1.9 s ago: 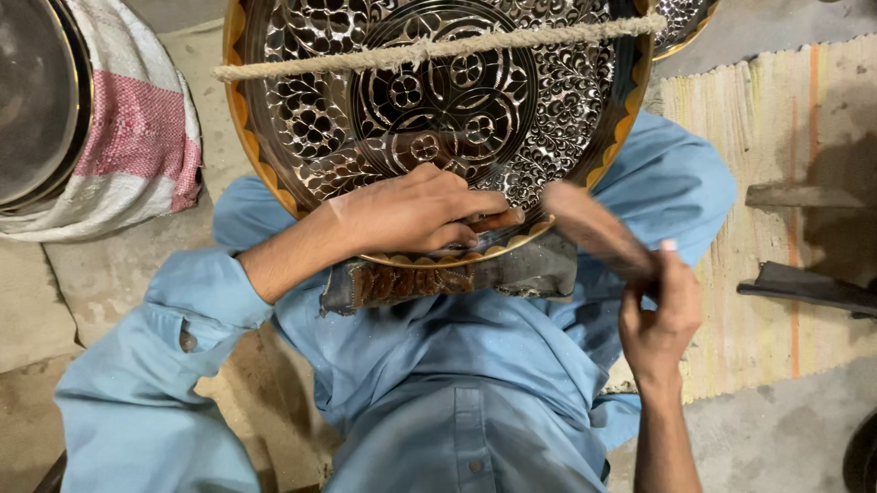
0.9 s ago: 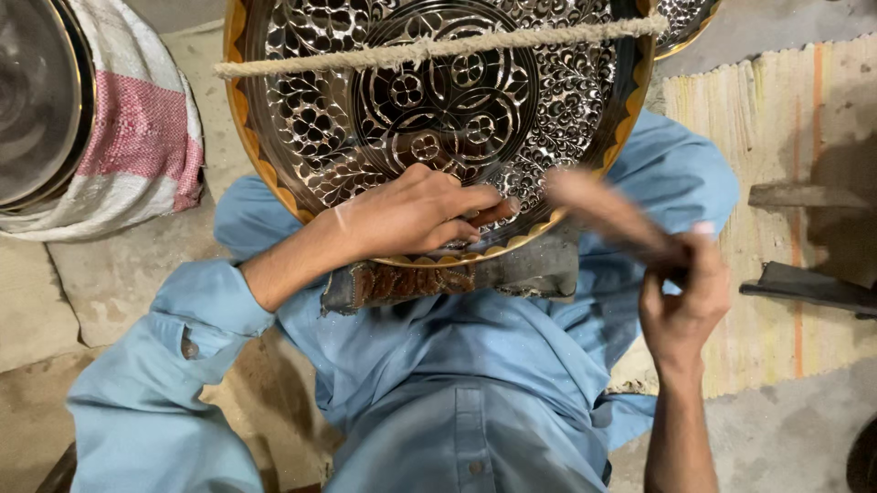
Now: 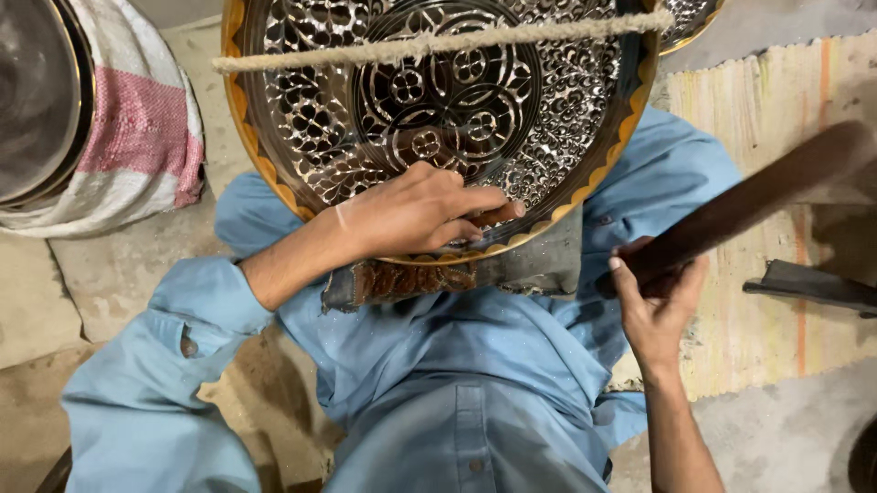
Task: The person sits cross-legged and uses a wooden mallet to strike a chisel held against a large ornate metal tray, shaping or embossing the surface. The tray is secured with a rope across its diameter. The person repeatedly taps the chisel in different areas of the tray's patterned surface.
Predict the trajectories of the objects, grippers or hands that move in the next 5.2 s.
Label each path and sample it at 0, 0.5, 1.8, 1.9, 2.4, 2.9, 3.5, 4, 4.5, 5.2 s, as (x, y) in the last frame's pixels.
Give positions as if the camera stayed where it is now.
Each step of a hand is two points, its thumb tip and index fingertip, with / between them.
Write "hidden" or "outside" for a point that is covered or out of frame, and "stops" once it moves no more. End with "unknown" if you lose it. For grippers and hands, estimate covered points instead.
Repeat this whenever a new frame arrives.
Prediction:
dark wooden mallet: (733, 208) (578, 237) (628, 211) (714, 210) (641, 224) (613, 202) (775, 155) (743, 150) (597, 199) (691, 185)
small wooden-handled chisel: (496, 215) (489, 217) (499, 207) (500, 206) (500, 210) (485, 197) (485, 197) (488, 199) stops
left hand: (476, 229)/(510, 199) (470, 224)/(495, 207) (483, 228)/(513, 194) (486, 229)/(521, 192) (480, 235)/(520, 201) (484, 224)/(486, 190) (481, 224)/(490, 185) (483, 224)/(501, 184) (484, 224)/(494, 187) (480, 226)/(503, 190)
right hand: (622, 262)/(659, 230) (618, 271)/(636, 252) (666, 254)/(696, 207) (665, 245)/(725, 208) (643, 263)/(676, 227) (677, 251)/(683, 203) (666, 221)/(701, 193) (654, 224)/(699, 174) (661, 240)/(670, 187) (669, 235)/(686, 186)

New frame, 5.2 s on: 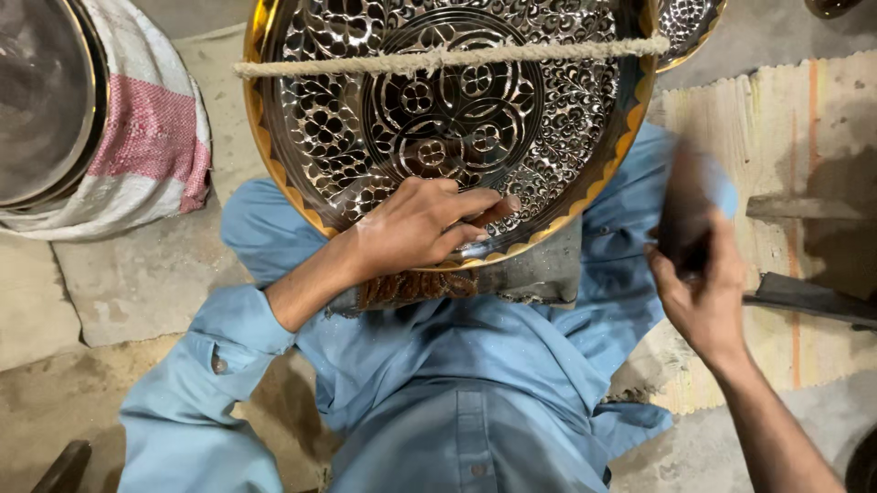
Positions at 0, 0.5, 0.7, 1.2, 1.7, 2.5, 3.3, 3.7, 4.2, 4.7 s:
dark wooden mallet: (687, 199) (612, 194) (602, 190) (780, 157) (603, 186) (598, 180) (645, 170) (687, 162) (671, 164) (607, 173)
small wooden-handled chisel: (493, 212) (480, 208) (483, 203) (489, 204) (482, 205) (480, 201) (486, 199) (489, 198) (493, 198) (463, 186)
left hand: (480, 236)/(503, 201) (480, 231)/(485, 188) (483, 236)/(483, 187) (486, 230)/(498, 188) (484, 232)/(480, 198) (486, 223)/(481, 183) (487, 222)/(483, 180) (486, 223)/(486, 187) (491, 218)/(493, 187) (484, 215)/(469, 173)
right hand: (666, 247)/(681, 200) (669, 244)/(670, 190) (684, 238)/(681, 182) (676, 223)/(713, 175) (699, 221)/(684, 170) (704, 205)/(688, 159) (684, 205)/(706, 176) (682, 211)/(701, 169) (675, 218)/(698, 154) (694, 222)/(683, 159)

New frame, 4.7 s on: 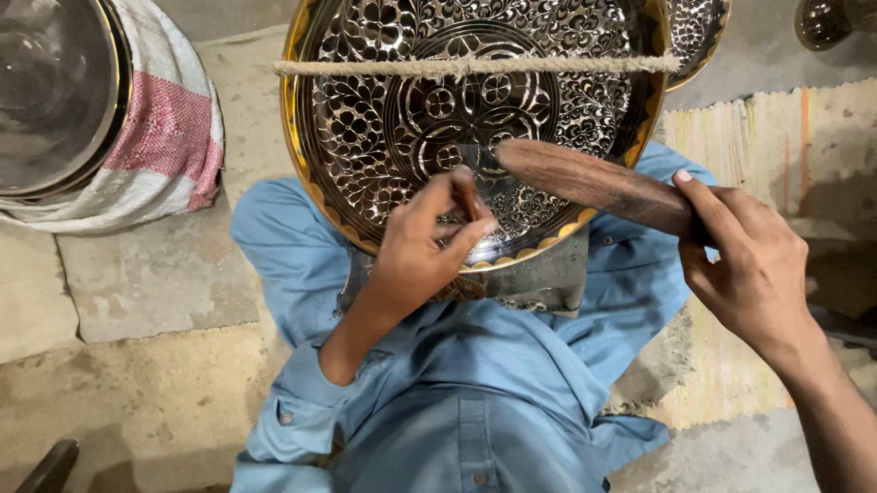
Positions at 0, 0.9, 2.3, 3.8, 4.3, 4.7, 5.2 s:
dark wooden mallet: (607, 189) (570, 186) (600, 173) (618, 149) (585, 179) (596, 172) (545, 178)
small wooden-handled chisel: (467, 196) (490, 208) (467, 210) (478, 210) stops
left hand: (487, 224)/(473, 183) (497, 228)/(491, 191) (486, 220)/(478, 202) (488, 222)/(480, 206) (492, 218)/(482, 190) (494, 219)/(484, 191) (498, 223)/(490, 204)
right hand: (690, 239)/(681, 177) (667, 245)/(666, 188) (710, 225)/(699, 181) (667, 230)/(688, 160) (656, 226)/(662, 156) (649, 215)/(659, 138) (658, 215)/(638, 157)

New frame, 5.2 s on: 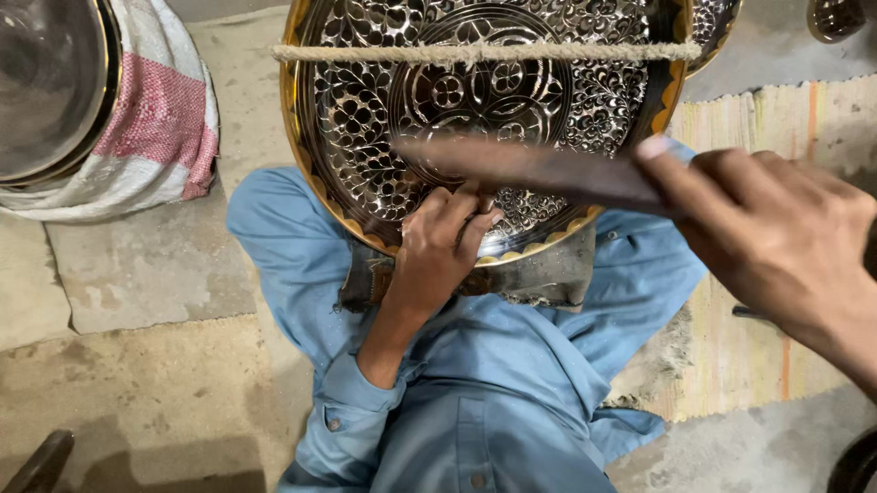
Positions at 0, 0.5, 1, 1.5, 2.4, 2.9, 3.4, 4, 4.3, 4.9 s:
dark wooden mallet: (548, 170) (559, 173) (551, 177) (535, 149) (541, 180) (535, 192) (550, 160) (546, 162) (558, 154) (525, 166)
small wooden-handled chisel: (484, 203) (457, 199) (468, 203) (468, 201) (465, 207) (465, 202) (464, 198) (465, 195) (466, 193) (459, 199)
left hand: (499, 216)/(492, 196) (479, 205)/(471, 199) (490, 205)/(479, 206) (490, 210)/(478, 197) (490, 206)/(476, 197) (481, 216)/(482, 212) (481, 208)/(472, 195) (485, 207)/(475, 194) (484, 208)/(475, 192) (479, 208)/(481, 201)
right hand: (661, 209)/(644, 150) (692, 214)/(650, 159) (741, 228)/(657, 172) (675, 215)/(659, 131) (719, 197)/(659, 155) (681, 209)/(641, 146) (649, 194)/(636, 110) (664, 192)/(638, 121) (653, 192)/(631, 111) (662, 190)/(638, 131)

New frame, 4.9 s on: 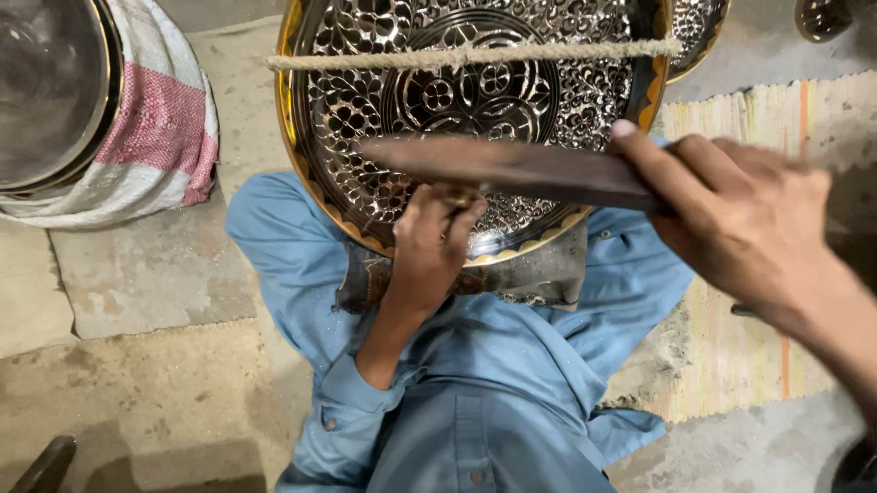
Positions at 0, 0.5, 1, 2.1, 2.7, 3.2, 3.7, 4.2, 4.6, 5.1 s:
dark wooden mallet: (521, 168) (660, 70) (720, 71) (641, 235) (612, 235) (714, 261) (610, 259) (691, 294) (628, 284) (652, 324)
small wooden-handled chisel: (456, 201) (340, 201) (445, 184) (551, 203) (545, 206) (550, 209) (546, 214) (551, 220) (553, 227) (553, 237)
large ornate metal tray with rope across it: (471, 97) (458, 103) (461, 99) (452, 93) stops
left hand: (476, 211)/(478, 204) (371, 210)/(353, 191) (460, 207)/(459, 178) (528, 206)/(559, 195) (528, 215)/(566, 197) (527, 221)/(570, 207) (533, 216)/(566, 212) (527, 217)/(566, 218) (530, 228)/(576, 228) (542, 236)/(562, 240)
right hand: (656, 189)/(631, 132) (590, 170)/(636, 144) (613, 146)/(669, 124) (635, 284)/(701, 264) (606, 287)/(651, 256) (603, 288)/(656, 262) (595, 296)/(640, 270) (596, 304)/(641, 286) (591, 311)/(645, 289) (599, 311)/(650, 303)

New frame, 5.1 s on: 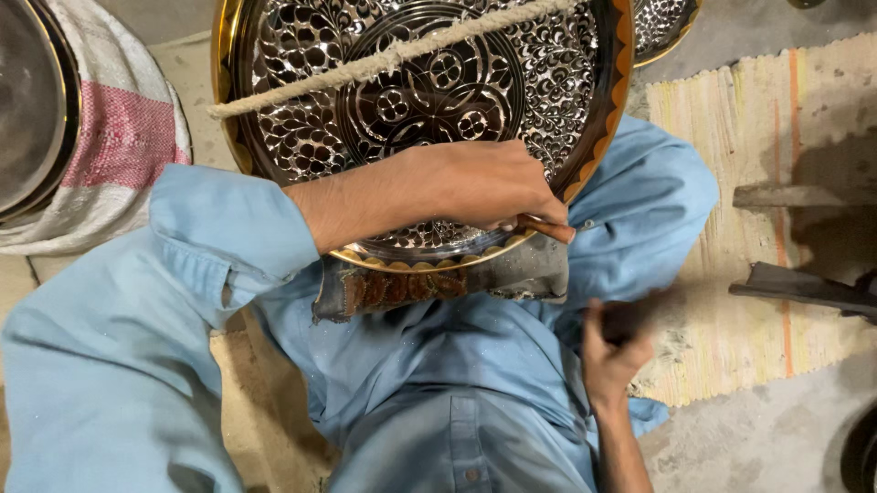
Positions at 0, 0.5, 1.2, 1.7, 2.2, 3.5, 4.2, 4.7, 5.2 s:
dark wooden mallet: (651, 308) (622, 296) (623, 222) (603, 228) (721, 232) (672, 292) (619, 249) (605, 164) (565, 159)
small wooden-handled chisel: (544, 227) (543, 223) (520, 191) (514, 191) (521, 194) (535, 213) (486, 164) (461, 193) (457, 198)
left hand: (532, 228)/(553, 230) (545, 227)/(559, 226) (509, 208)/(543, 185) (507, 209)/(536, 175) (496, 213)/(529, 183) (513, 208)/(522, 203) (500, 195)/(505, 143) (476, 215)/(467, 173) (470, 213)/(462, 182)
right hand: (597, 298)/(648, 287) (593, 295)/(653, 272) (637, 280)/(674, 238) (625, 273)/(674, 236) (623, 280)/(682, 239) (610, 299)/(669, 286) (589, 301)/(612, 281) (596, 282)/(623, 227) (643, 211)/(652, 124)

